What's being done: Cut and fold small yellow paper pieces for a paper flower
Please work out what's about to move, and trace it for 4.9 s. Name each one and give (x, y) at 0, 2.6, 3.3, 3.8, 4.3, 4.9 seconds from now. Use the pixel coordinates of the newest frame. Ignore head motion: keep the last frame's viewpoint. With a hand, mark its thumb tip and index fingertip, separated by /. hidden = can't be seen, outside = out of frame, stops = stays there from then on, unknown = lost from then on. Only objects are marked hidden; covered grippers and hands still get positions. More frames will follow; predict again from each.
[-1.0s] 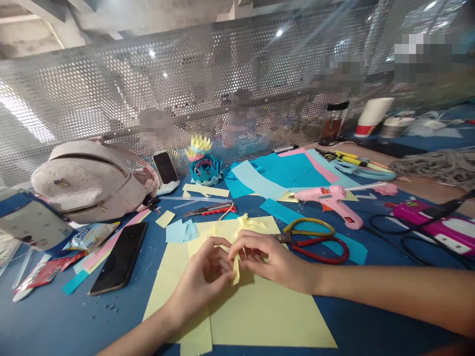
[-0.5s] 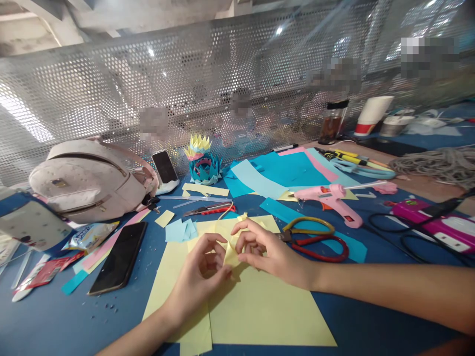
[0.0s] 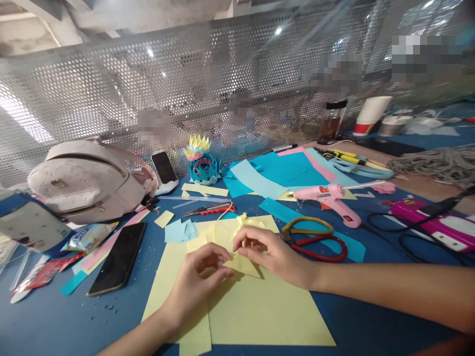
small folded yellow paper triangle: (242, 265) (238, 290) stops
right hand: (237, 249)/(236, 253) (227, 276)/(241, 277) (229, 279)/(239, 276) (231, 274)/(240, 277) (231, 277)/(241, 278) (231, 278)/(239, 278)

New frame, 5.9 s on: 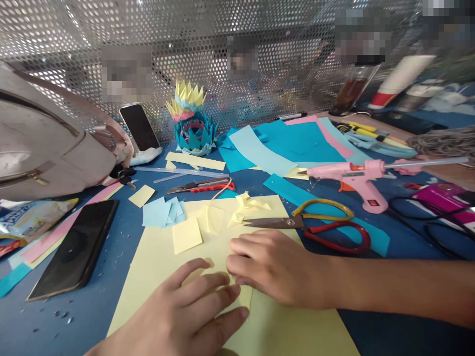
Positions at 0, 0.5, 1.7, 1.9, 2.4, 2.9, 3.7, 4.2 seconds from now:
left hand: (233, 344)/(246, 311) (242, 351)/(247, 314) (233, 344)/(249, 323) outside/(249, 316) (233, 330)/(248, 304) (231, 332)/(242, 312) (229, 337)/(246, 314) outside/(250, 338)

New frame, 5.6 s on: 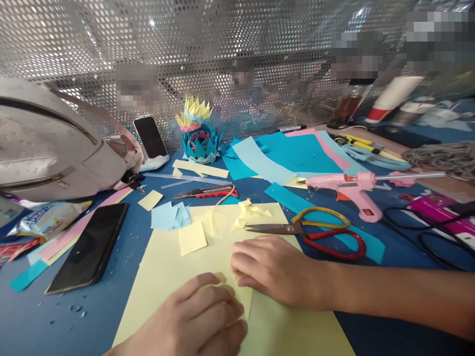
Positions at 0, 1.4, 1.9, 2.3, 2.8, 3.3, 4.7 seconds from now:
small folded yellow paper triangle: (244, 297) (256, 296) (254, 295) (254, 296) (249, 299) (247, 295) (250, 281)
left hand: (240, 335)/(250, 322) (243, 329)/(262, 321) (244, 331)/(262, 322) (246, 327)/(269, 318) (242, 335)/(254, 315) (246, 333)/(261, 322) (251, 353)/(267, 346)
right hand: (234, 279)/(243, 277) (250, 326)/(257, 306) (248, 323)/(249, 301) (247, 323)/(249, 301) (233, 294)/(242, 284) (237, 293)/(241, 282) (262, 311)/(250, 294)

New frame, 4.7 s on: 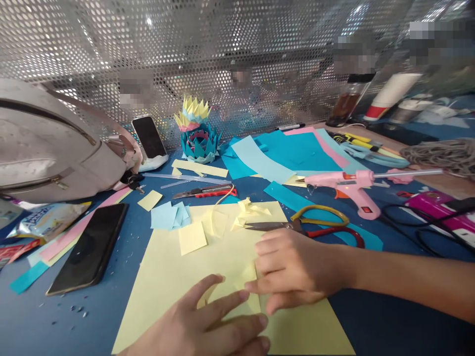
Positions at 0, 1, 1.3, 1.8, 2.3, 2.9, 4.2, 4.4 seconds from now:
small folded yellow paper triangle: (250, 280) (249, 285) (250, 287) (254, 286) (252, 283) (251, 286) (235, 277) (232, 270)
left hand: (251, 350)/(267, 343) outside/(267, 347) outside/(267, 345) outside/(267, 318) (244, 354)/(252, 324) outside/(260, 341) (261, 277)/(236, 274) (244, 257)/(218, 279)
right hand: (262, 309)/(250, 292) (275, 322)/(258, 296) (265, 285)/(288, 284) (278, 348)/(289, 335) (285, 333)/(266, 316) (252, 286)/(252, 261) (314, 226)/(319, 219) (317, 235)/(327, 227)

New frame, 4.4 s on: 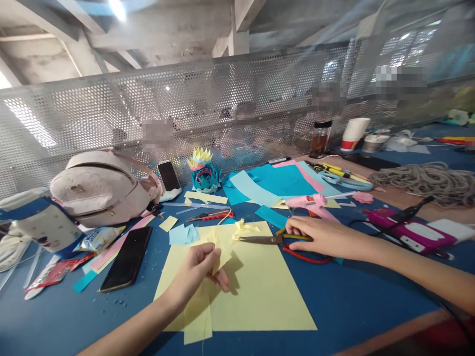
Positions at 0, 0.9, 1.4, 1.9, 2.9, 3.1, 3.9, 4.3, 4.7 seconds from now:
small folded yellow paper triangle: (222, 256) (199, 248) (198, 251) (200, 253) (201, 256) (201, 257) (201, 258) (200, 260) (200, 263)
scissors with red and yellow handles: (278, 239) (268, 256) (251, 284) (251, 284) hidden hidden hidden (249, 283) (247, 286)
left hand: (227, 245)/(215, 266) (200, 236)/(192, 268) (199, 240)/(189, 278) (203, 241)/(192, 278) stops
right hand: (287, 242)/(296, 237) (270, 272)/(274, 292) (245, 314)/(265, 314) (242, 313)/(261, 314) unknown

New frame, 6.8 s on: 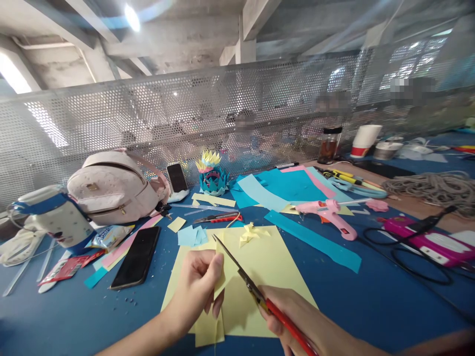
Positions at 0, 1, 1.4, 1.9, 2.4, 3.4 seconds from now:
small folded yellow paper triangle: (220, 277) (229, 280) (230, 280) (232, 285) stops
left hand: (230, 249)/(216, 291) (232, 255)/(221, 299) (232, 256)/(219, 301) (236, 259)/(230, 309) (233, 257)/(222, 306) (233, 257)/(221, 302)
right hand: (257, 323)/(265, 326) (256, 322)/(262, 330) (264, 326)/(262, 331) (259, 335)/(257, 328) (253, 338)/(255, 331) (260, 315)/(252, 324)

